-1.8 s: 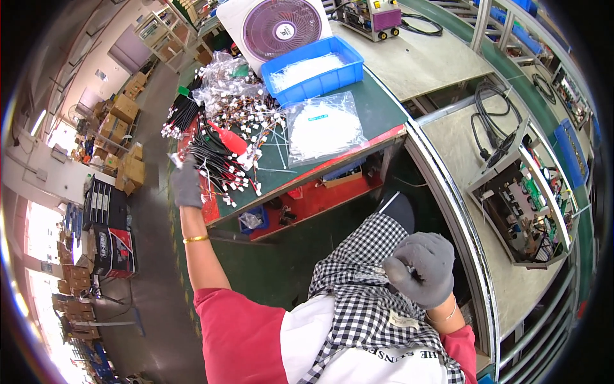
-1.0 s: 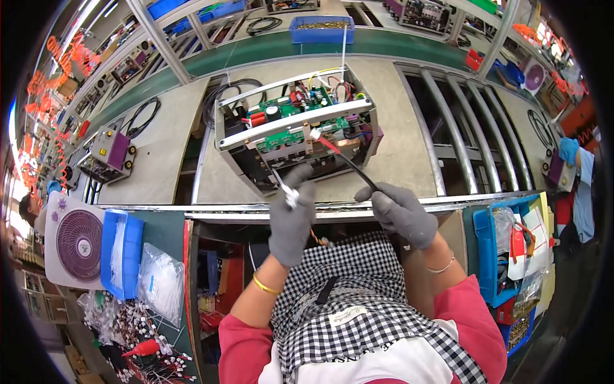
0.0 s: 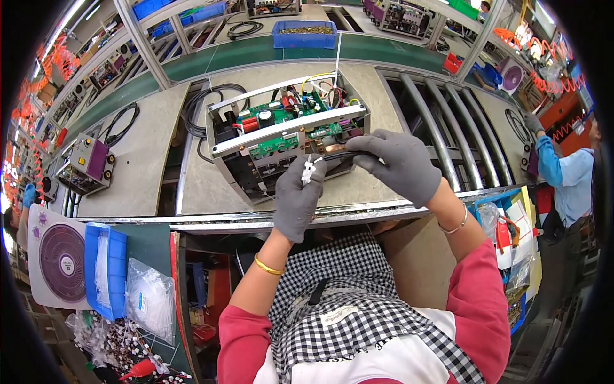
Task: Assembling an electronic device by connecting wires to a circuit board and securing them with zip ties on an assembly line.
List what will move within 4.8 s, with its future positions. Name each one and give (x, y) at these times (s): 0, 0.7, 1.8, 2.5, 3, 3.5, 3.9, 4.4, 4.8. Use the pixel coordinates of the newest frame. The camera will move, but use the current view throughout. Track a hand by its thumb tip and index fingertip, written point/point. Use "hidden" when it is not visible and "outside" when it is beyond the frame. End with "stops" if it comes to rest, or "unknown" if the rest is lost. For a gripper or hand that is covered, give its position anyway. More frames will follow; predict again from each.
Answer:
black-sleeved red cable with white plugs: (345, 155) hidden hidden hidden hidden (336, 162) (299, 177) (294, 178) (297, 160)
twisted orange and black wire with white plugs: hidden hidden hidden hidden hidden hidden (292, 248) (292, 235) (301, 226)
bunch of white zip ties: (309, 170) hidden hidden hidden hidden (316, 184) (285, 201) (293, 202) (286, 197)
left hand: (322, 167)/(322, 159) (328, 169)/(338, 131) (331, 174)/(335, 145) (329, 173)/(335, 144) (327, 171)/(331, 149) (319, 188)/(317, 156) (311, 201)/(313, 202) (297, 204)/(298, 190) (300, 181)/(299, 165)
right hand: (362, 160)/(359, 148) (341, 129)/(344, 121) (347, 143)/(334, 132) (343, 145)/(330, 130) (341, 151)/(322, 133) (345, 187)/(345, 176) (320, 219)/(314, 210) (305, 193)/(295, 175) (311, 169)/(309, 157)

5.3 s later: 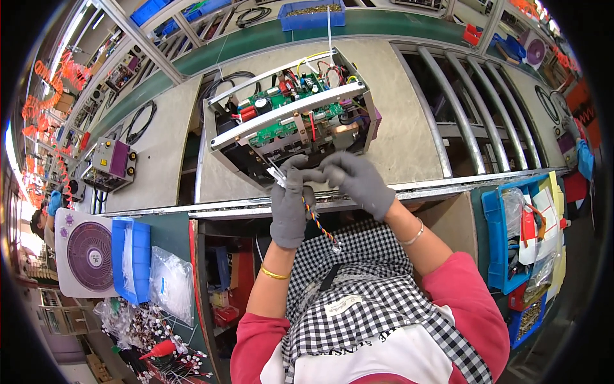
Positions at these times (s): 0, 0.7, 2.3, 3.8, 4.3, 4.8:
twisted orange and black wire with white plugs: (319, 225) (346, 166) hidden (336, 153) (333, 146) (339, 143)
bunch of white zip ties: (279, 178) (322, 163) hidden (325, 176) (320, 179) (329, 179)
left hand: (301, 170)/(309, 161) (342, 157)/(343, 154) (332, 150)/(338, 129) (342, 174)/(350, 182) (342, 180)/(347, 177) (337, 182)/(333, 170)
right hand: (327, 171)/(325, 162) (363, 168)/(357, 160) (343, 128)/(328, 109) (340, 127)/(337, 112) (342, 131)/(328, 110) (338, 176)/(347, 166)

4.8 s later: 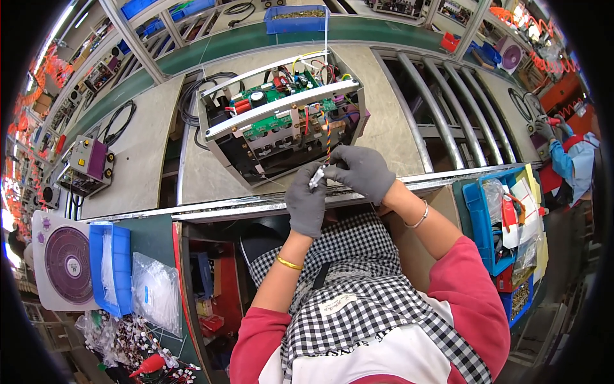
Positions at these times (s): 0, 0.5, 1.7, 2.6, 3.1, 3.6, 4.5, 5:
twisted orange and black wire with white plugs: (328, 139) (335, 128) (330, 126) (329, 127) (320, 127) (318, 132) (329, 123) (329, 123)
bunch of white zip ties: (318, 176) (320, 170) (320, 158) (324, 162) (317, 156) (316, 160) (276, 128) (290, 107)
left hand: (326, 178)/(322, 166) (327, 169)/(321, 155) (320, 165)/(311, 132) (315, 170)/(314, 135) (312, 161)/(309, 128) (309, 170)/(308, 134) (295, 122)/(279, 100) (317, 112)/(294, 85)
right hand: (328, 171)/(335, 162) (328, 152)/(333, 153) (333, 141)/(333, 132) (325, 143)/(329, 135) (327, 132)/(324, 129) (324, 137)/(318, 135) (327, 109)/(320, 85) (332, 123)/(333, 102)

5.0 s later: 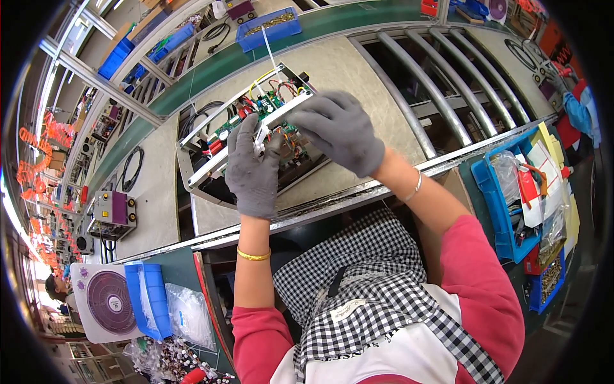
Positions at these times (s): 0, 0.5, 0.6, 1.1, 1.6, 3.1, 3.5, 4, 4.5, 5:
twisted orange and black wire with white plugs: (291, 144) (302, 139) (301, 139) hidden hidden hidden hidden hidden hidden hidden
bunch of white zip ties: (261, 135) (271, 126) (270, 125) (255, 117) (288, 111) (292, 100) (280, 106) (267, 94) (272, 95) (279, 89)
white zip tie: hidden hidden hidden hidden hidden hidden hidden (299, 72) (285, 97) hidden
left hand: (288, 133)/(259, 113) (289, 123)/(261, 112) (289, 122)/(261, 112) (269, 123)/(254, 97) (292, 126)/(291, 94) (288, 126)/(283, 83) (278, 125)/(280, 89) (272, 107)/(264, 84) (285, 106)/(269, 111) (285, 102)/(278, 102)
right hand: (307, 139)/(298, 120) (305, 155)/(307, 143) (304, 153)/(306, 142) (295, 129)/(303, 120) (302, 124)/(301, 119) (298, 91)/(303, 89) (293, 93)/(294, 93) (313, 35)/(310, 34) (285, 88)/(279, 84) (301, 142)/(286, 139)

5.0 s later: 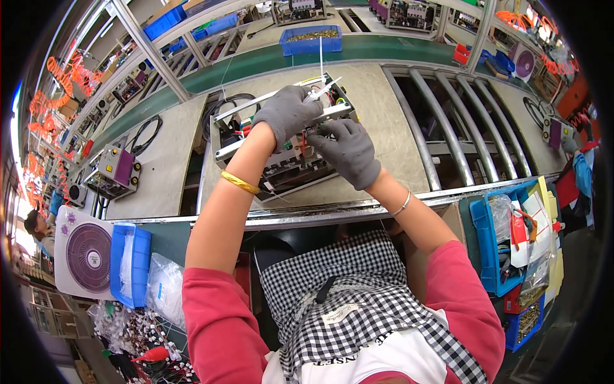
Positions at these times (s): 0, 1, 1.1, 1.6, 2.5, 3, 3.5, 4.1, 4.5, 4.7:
bunch of white zip ties: (318, 94) (320, 97) (320, 97) (323, 96) (321, 107) (326, 111) (252, 106) (273, 125) (272, 126) (267, 157)
white zip tie: hidden hidden hidden hidden (325, 130) (330, 138) (335, 146) (319, 110) (322, 127) (329, 142)
left hand: (322, 107)/(313, 106) (326, 110)/(318, 99) (325, 110)/(317, 100) (321, 110)/(319, 104) (319, 124)/(319, 103) (321, 123)/(321, 101) (280, 109)/(283, 98) (291, 124)/(290, 114) (292, 129)/(292, 118) (292, 153)/(298, 141)
right hand: (326, 146)/(314, 139) (329, 119)/(335, 103) (329, 119)/(335, 104) (329, 106)/(332, 97) (334, 143)/(331, 137) (328, 124)/(331, 127) (361, 131)/(351, 132) (315, 118)/(307, 118) (323, 145)/(317, 143) (331, 182)/(327, 176)

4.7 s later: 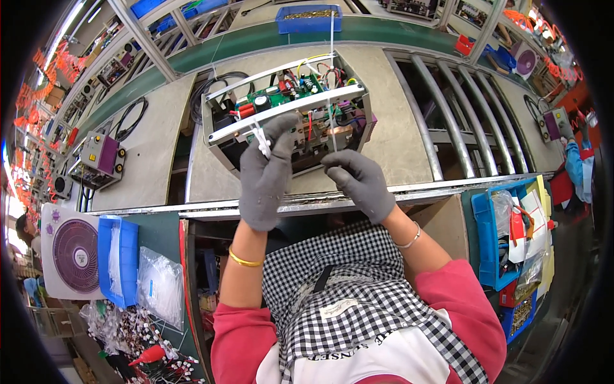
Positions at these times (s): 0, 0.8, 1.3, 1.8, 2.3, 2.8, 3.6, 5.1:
bunch of white zip ties: (263, 143) (282, 167) (283, 147) (273, 142) (262, 137) (259, 134) (266, 147) (284, 153)
white zip tie: hidden (329, 167) (331, 145) (316, 139) (313, 142) hidden hidden (308, 143)
left hand: (292, 140)/(298, 125) (302, 164)/(291, 146) (304, 140)/(280, 120) (296, 137)/(297, 131) (290, 132)/(295, 132) (285, 128)/(296, 131) (287, 135)/(294, 134) (301, 142)/(288, 136)
right hand: (332, 171)/(327, 164) (359, 178)/(357, 177) (363, 161)/(355, 164) (336, 156)/(337, 153) (330, 138)/(323, 139) (323, 129)/(323, 131) (319, 135)/(322, 132) (322, 160)/(323, 151)

